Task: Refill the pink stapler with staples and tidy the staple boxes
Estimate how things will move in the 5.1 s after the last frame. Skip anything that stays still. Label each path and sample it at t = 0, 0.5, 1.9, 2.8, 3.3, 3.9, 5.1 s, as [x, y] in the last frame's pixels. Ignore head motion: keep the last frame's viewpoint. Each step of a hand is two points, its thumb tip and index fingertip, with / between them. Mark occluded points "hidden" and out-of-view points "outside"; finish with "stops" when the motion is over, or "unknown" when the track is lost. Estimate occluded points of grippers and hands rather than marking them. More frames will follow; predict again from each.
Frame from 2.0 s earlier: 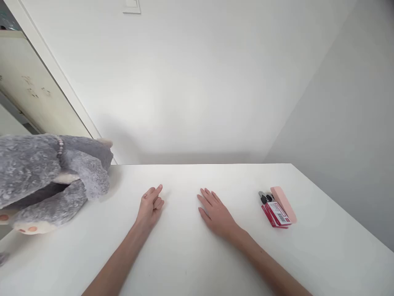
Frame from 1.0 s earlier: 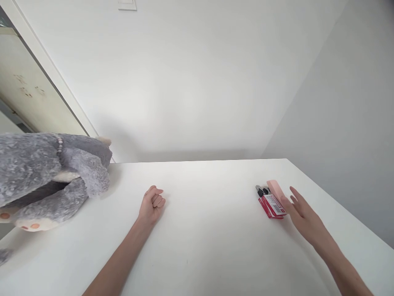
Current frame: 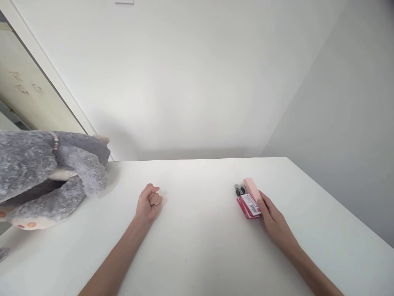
pink stapler: [253, 193] [207, 197] [201, 205] stops
red and white staple box: [251, 206] [206, 215] [196, 219] [196, 219] [196, 220] [195, 219] [138, 200]
red and white staple box: [247, 210] [203, 220] [195, 228] [195, 228] [196, 232] [195, 236] [143, 214]
red and white staple box: [244, 211] [201, 223] [195, 233] [195, 233] [197, 233] [196, 232] [157, 202]
black binder clip: [240, 191] [198, 200] [187, 204] stops
left hand: [160, 189]/[145, 198] [161, 187]/[146, 197] [171, 188]/[161, 196] [183, 201]/[190, 203] [203, 243]/[200, 208] [199, 235]/[202, 208] [151, 209]/[146, 183]
right hand: [260, 198]/[254, 191] [215, 205]/[212, 194] [205, 195]/[199, 189] stops

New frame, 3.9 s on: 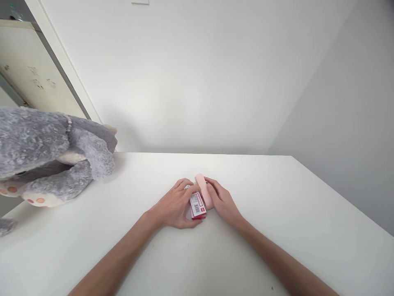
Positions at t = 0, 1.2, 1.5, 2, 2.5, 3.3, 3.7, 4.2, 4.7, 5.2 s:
pink stapler: [204, 192] [203, 192] [204, 192] [203, 193] [203, 192] [204, 193] [204, 193] [203, 193] [198, 200] [196, 204]
red and white staple box: [198, 205] [142, 185] [139, 187] [140, 189] [137, 191] [137, 191] [137, 191] [128, 194] stops
red and white staple box: [198, 215] [150, 184] [140, 189] stops
red and white staple box: [198, 218] [150, 189] stops
black binder clip: [189, 193] [189, 193] [189, 193] [189, 193] [189, 193] [172, 188] [173, 189] [161, 186] stops
left hand: [201, 220]/[205, 194] [154, 195]/[150, 171] [151, 199]/[149, 170] [155, 193]/[153, 172] [183, 209]/[193, 196] [174, 192]/[173, 187] [174, 193]/[181, 186] [166, 186]/[166, 182] [186, 203]/[190, 198] [189, 210]/[186, 212]
right hand: [209, 184]/[202, 179] [209, 185]/[202, 180] [209, 185]/[202, 180] [208, 186]/[202, 181] [207, 186]/[201, 182] [207, 187]/[203, 182] [207, 188]/[202, 182] [201, 197]/[198, 188] [197, 206]/[193, 198] [194, 211]/[193, 205]

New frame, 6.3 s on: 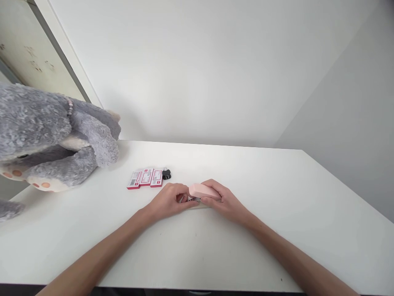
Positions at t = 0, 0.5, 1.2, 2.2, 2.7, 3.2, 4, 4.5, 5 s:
pink stapler: [204, 193] [205, 194] [205, 194] [205, 193] [209, 187] [211, 182] [203, 183] [202, 183] [197, 180]
silver strip of staples: hidden hidden hidden hidden [184, 181] [171, 174] [193, 188] [201, 197] [212, 177]
left hand: [197, 203]/[182, 205] [200, 211]/[197, 200] [194, 203]/[200, 205] [193, 203]/[194, 202] [180, 184]/[178, 183] [170, 175]/[170, 174] [194, 188]/[192, 184] [200, 196]/[197, 191] [200, 213]/[210, 202]
right hand: [202, 197]/[201, 193] [204, 195]/[199, 190] [205, 199]/[198, 193] [206, 198]/[199, 191] [208, 188]/[203, 181] [209, 185]/[209, 181] [204, 196]/[205, 169] [201, 202]/[196, 195] [212, 179]/[210, 177]

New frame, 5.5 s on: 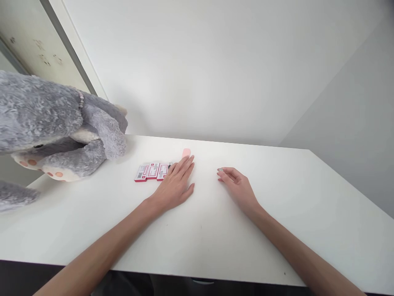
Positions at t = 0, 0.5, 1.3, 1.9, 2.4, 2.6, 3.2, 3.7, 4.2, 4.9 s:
red and white staple box: [163, 171] [163, 172] [163, 172] [189, 176] [196, 186] [200, 178] [199, 176] [203, 176] [199, 172] [206, 183]
silver strip of staples: [219, 172] [220, 171] [223, 171] [215, 179] [206, 200] [211, 191] [216, 187] [216, 176] [217, 176] [216, 181]
left hand: [193, 184]/[199, 164] [174, 163]/[173, 151] [160, 159]/[163, 162] [186, 164]/[179, 168] [194, 173]/[188, 178] [196, 176]/[199, 169] [195, 172]/[193, 170] [199, 183]/[190, 184] [195, 174]/[185, 178] [203, 190]/[208, 177]
right hand: [220, 172]/[218, 173] [221, 171]/[219, 173] [223, 170]/[221, 172] [215, 183]/[211, 181] [206, 203]/[200, 200] [212, 195]/[205, 194] [216, 188]/[207, 188] [215, 180]/[214, 177] [222, 173]/[216, 172] [217, 180]/[212, 177]

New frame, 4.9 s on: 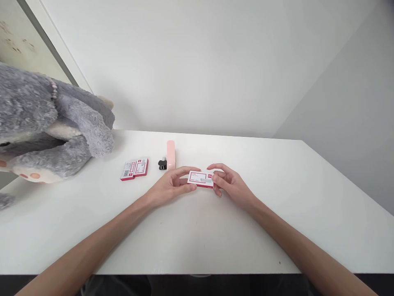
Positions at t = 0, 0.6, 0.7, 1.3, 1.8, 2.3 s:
red and white staple box: [200, 179] [168, 147] [154, 144] [155, 160] [155, 165] [152, 164]
left hand: [197, 186]/[202, 173] [169, 156]/[162, 145] [159, 151]/[148, 143] [157, 164]/[149, 156] [159, 168]/[156, 149] [172, 177]/[178, 179]

